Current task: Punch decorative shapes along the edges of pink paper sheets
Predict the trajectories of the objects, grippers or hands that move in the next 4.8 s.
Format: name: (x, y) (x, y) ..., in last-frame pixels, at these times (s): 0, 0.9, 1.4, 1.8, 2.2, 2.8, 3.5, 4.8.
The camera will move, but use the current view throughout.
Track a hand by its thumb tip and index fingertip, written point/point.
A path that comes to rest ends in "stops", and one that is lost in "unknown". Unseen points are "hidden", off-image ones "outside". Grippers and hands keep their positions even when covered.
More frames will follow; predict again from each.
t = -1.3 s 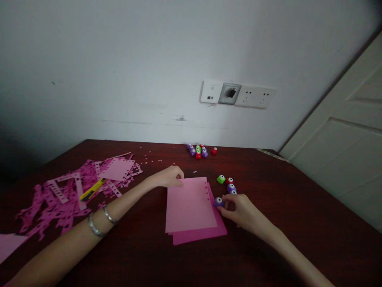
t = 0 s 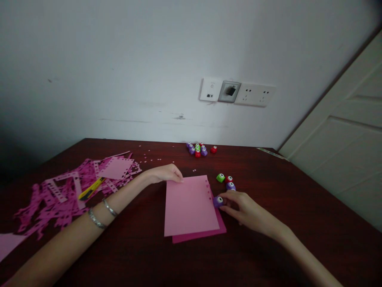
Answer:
light pink paper sheet: (190, 204) (190, 204) (191, 205) (194, 208) (193, 210) (193, 211) (194, 217) (194, 217)
purple craft punch: (218, 202) (218, 202) (217, 204) (215, 206) stops
left hand: (183, 184)/(183, 185) (184, 184)/(183, 186) (185, 185)/(184, 186) (186, 186)/(186, 188) (189, 189)/(187, 183) (206, 228)/(204, 192) (212, 205)/(206, 186) (220, 209)/(210, 211)
right hand: (221, 206)/(218, 206) (221, 206)/(218, 206) (220, 207)/(216, 206) (219, 210)/(214, 207) (219, 212)/(213, 206) (220, 212)/(216, 209) (219, 202)/(222, 206) (207, 203)/(227, 218)

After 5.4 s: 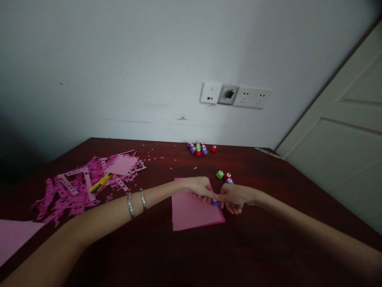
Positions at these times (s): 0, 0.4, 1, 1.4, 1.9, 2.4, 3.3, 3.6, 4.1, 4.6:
purple craft punch: (215, 202) (214, 200) (216, 198) (223, 196) (223, 190) stops
purple craft punch: (193, 150) (193, 150) (193, 150) (193, 150) (193, 150) (193, 150) (198, 152) (201, 153) (211, 189) (214, 193)
left hand: (219, 199)/(209, 203) (210, 213)/(200, 181) (203, 217)/(198, 183) (201, 216)/(198, 185) (195, 170)/(191, 157) (193, 153)/(191, 151) unknown
right hand: (208, 195)/(224, 209) (214, 191)/(222, 202) (217, 203)/(216, 200) (225, 199)/(223, 197) (230, 196)/(225, 190) (230, 201)/(223, 199) (224, 201)/(218, 200) (224, 194)/(218, 193) (218, 193)/(212, 187) (216, 196)/(209, 188)

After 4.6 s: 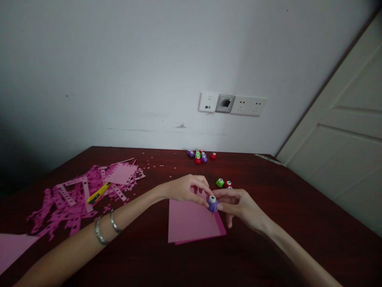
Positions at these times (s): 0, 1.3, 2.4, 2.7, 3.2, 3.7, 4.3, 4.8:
purple craft punch: (213, 203) (220, 211) (221, 211) (220, 212) (220, 212) (218, 213) (216, 214) (215, 214)
left hand: (207, 207)/(217, 199) (188, 197)/(188, 191) (190, 189)/(190, 189) (190, 189)/(189, 189) (189, 189)/(189, 189) (190, 189)/(190, 189) (190, 189)/(190, 190) (200, 200)/(198, 183)
right hand: (216, 207)/(208, 197) (223, 218)/(221, 213) (226, 219)/(221, 214) (225, 220)/(221, 215) (225, 219)/(220, 214) (224, 220)/(219, 215) (222, 221)/(216, 217) (222, 222)/(215, 215)

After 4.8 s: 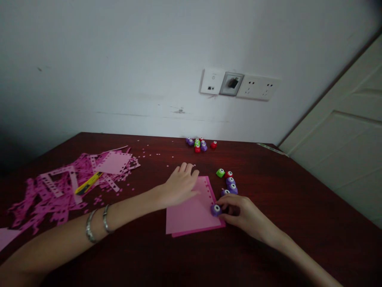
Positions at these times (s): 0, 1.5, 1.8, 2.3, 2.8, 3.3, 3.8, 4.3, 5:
purple craft punch: (215, 210) (215, 209) (216, 210) (216, 210) (215, 210) (216, 210) (242, 189) stops
left hand: (198, 192)/(197, 173) (209, 198)/(203, 210) (223, 206)/(209, 219) (224, 213)/(209, 217) (214, 204)/(208, 191) (200, 222)/(200, 185) (201, 225)/(199, 185) (204, 221)/(200, 183) (189, 143)/(187, 142)
right hand: (222, 215)/(215, 208) (213, 201)/(226, 218) (212, 205)/(226, 222) (208, 205)/(227, 223) (214, 203)/(223, 213) (221, 214)/(217, 211) (244, 194)/(242, 189) (246, 191)/(244, 188) (247, 187)/(242, 187)

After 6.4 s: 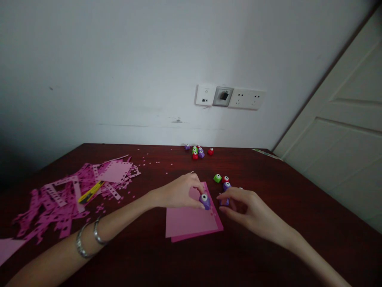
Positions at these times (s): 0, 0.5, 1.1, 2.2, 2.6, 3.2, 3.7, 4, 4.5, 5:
light pink paper sheet: (190, 211) (190, 211) (192, 208) (192, 207) (191, 202) (189, 205) stops
purple craft punch: (205, 201) (206, 209) (208, 202) (220, 205) (220, 208) (218, 210) stops
left hand: (207, 209)/(206, 200) (209, 219)/(208, 208) (183, 194)/(183, 187) (184, 187)/(184, 187) (185, 181)/(184, 184) stops
right hand: (221, 207)/(217, 203) (210, 217)/(207, 209) (212, 209)/(209, 204) (228, 213)/(223, 207) (227, 217)/(223, 212) (226, 218)/(221, 214) stops

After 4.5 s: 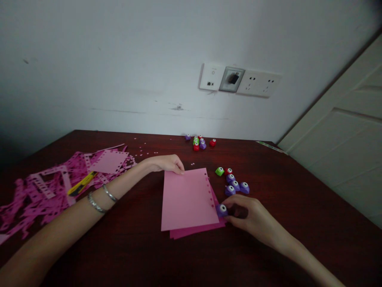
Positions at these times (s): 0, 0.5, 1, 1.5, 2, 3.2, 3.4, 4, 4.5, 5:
left hand: (184, 176)/(184, 178) (183, 176)/(184, 178) (183, 176)/(183, 178) (183, 176)/(184, 178) (184, 176)/(184, 177) (184, 176)/(184, 177) (184, 175)/(185, 177) (200, 207)/(206, 184) (204, 214)/(205, 187) (208, 209)/(206, 186)

